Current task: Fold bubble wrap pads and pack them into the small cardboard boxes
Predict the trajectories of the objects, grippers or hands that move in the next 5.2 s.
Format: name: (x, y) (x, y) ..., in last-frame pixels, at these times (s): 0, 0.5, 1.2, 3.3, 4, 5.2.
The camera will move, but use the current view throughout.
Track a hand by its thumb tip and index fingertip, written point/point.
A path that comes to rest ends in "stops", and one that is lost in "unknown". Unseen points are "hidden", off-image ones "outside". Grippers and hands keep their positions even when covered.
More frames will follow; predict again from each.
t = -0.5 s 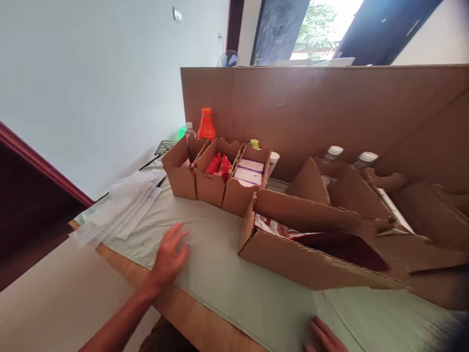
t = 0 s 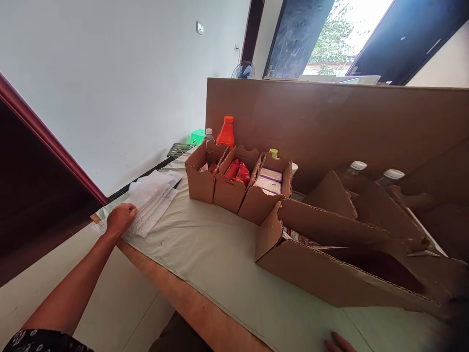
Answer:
bubble wrap sheet: (136, 210) (204, 270) outside (300, 339) hidden hidden
bubble wrap sheet: hidden hidden hidden outside (256, 308) (232, 302)
left hand: (139, 207)/(136, 209) (202, 250)/(200, 255) (244, 336)/(233, 334) outside (231, 269)/(234, 262) (220, 257)/(233, 259)

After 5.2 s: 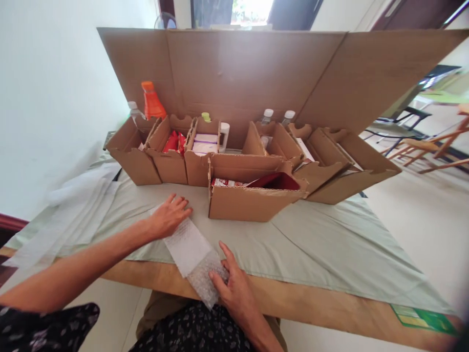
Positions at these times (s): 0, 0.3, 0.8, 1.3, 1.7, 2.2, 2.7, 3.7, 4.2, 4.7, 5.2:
bubble wrap sheet: (192, 252) (187, 247) (174, 229) (175, 231) (182, 234) (184, 238) (186, 240) (242, 280) (295, 155) (264, 193) (247, 195)
left hand: (175, 223)/(189, 220) (179, 292)/(193, 259) (170, 251)/(170, 246) (173, 250)/(164, 231) (172, 264)/(179, 256) (171, 255)/(175, 246) (174, 243)/(175, 238) (219, 278)/(223, 242) (217, 207)/(229, 203) (214, 211)/(229, 207) (216, 210)/(229, 203)
right hand: (215, 273)/(218, 243) (210, 276)/(206, 251) (201, 263)/(194, 241) (196, 258)/(185, 248) (190, 259)/(187, 258) (200, 262)/(188, 254) (196, 257)/(186, 246) (244, 288)/(240, 278) (306, 161)/(299, 152) (277, 194)/(268, 195) (259, 195)/(243, 192)

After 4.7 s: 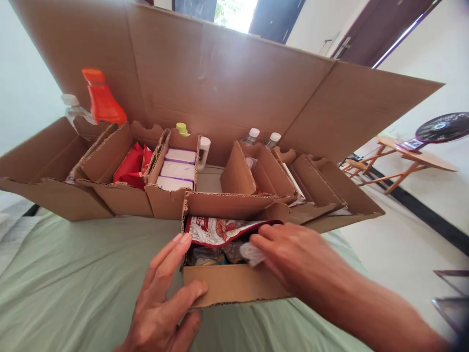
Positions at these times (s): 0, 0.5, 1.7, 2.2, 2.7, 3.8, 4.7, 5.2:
cardboard box with red snack bag: (234, 252) (236, 256) (232, 303) (217, 324) (202, 289) (219, 221) (222, 185) (222, 185)
bubble wrap sheet: (253, 252) (229, 252) (225, 171) stops
left hand: (180, 292)/(204, 291) (184, 292)/(204, 288) outside/(125, 307) outside outside/(170, 339) (223, 319)/(234, 288) (176, 315)/(186, 301) (172, 316)/(183, 305)
right hand: (269, 252)/(258, 255) (247, 261)/(225, 251) outside/(299, 324) (274, 338)/(269, 296) (252, 255)/(245, 221) (237, 235)/(227, 222) (222, 240)/(214, 235) (231, 197)/(227, 188)

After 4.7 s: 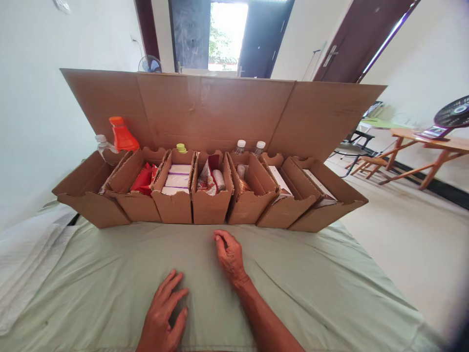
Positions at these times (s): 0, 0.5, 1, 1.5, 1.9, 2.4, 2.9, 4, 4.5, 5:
cardboard box with white and purple packs: (176, 189) (176, 189) (166, 188) (164, 217) (217, 301) (221, 285) (232, 236) (223, 234) stops
long bubble wrap strip: hidden hidden hidden hidden hidden hidden hidden outside outside (129, 343)
left hand: (181, 303)/(189, 290) (178, 304)/(186, 293) (177, 303)/(186, 293) (150, 300)/(140, 278) (147, 322)/(131, 290) (175, 306)/(170, 275) (199, 264)/(189, 237) outside outside outside/(139, 345)
right hand: (218, 237)/(212, 234) (220, 198)/(218, 191) (188, 205)/(184, 189) (186, 243)/(180, 249) (314, 319)/(301, 284) (254, 321)/(257, 279) (255, 257)/(255, 242) (250, 257)/(252, 255) (252, 257)/(252, 252) outside/(183, 340)

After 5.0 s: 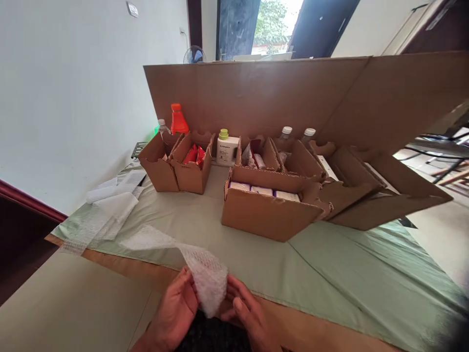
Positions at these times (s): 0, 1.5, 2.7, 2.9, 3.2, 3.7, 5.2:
long bubble wrap strip: (192, 262) (244, 265) (245, 266) (245, 269) (222, 268) (210, 259) (203, 241)
left hand: (194, 268)/(197, 266) (217, 269)/(225, 261) (193, 246)/(190, 242) (198, 227)/(195, 214) (192, 209)/(194, 195) (202, 259)/(210, 254) (193, 276)/(195, 257)
right hand: (239, 294)/(226, 275) (253, 274)/(242, 258) (309, 288)/(309, 284) (295, 305)/(303, 285) (253, 326)/(260, 291) (215, 341)/(208, 310) (218, 279)/(206, 270)

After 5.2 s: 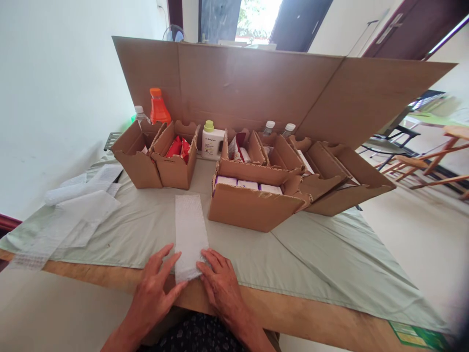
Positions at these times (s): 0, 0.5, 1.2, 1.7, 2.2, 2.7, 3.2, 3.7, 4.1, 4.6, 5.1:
long bubble wrap strip: (191, 238) (194, 253) (191, 257) (194, 261) (193, 276) (216, 282) (215, 285) (218, 287) (216, 286) (212, 280) (213, 276)
left hand: (181, 274)/(182, 255) (183, 277)/(189, 268) (180, 266)/(184, 259) (183, 260)/(184, 249) (188, 270)/(190, 262) (213, 289)/(215, 272) (214, 278)/(214, 270) (198, 269)/(200, 267) (186, 261)/(185, 257) (170, 256)/(168, 253) (161, 254)/(158, 254)
right hand: (207, 274)/(194, 266) (210, 285)/(201, 274) (203, 283)/(194, 268) (205, 280)/(198, 262) (205, 288)/(201, 280) (220, 293)/(214, 277) (240, 300)/(221, 256) (255, 294)/(225, 261) (266, 304)/(237, 278) (270, 299)/(257, 283) (274, 281)/(270, 277)

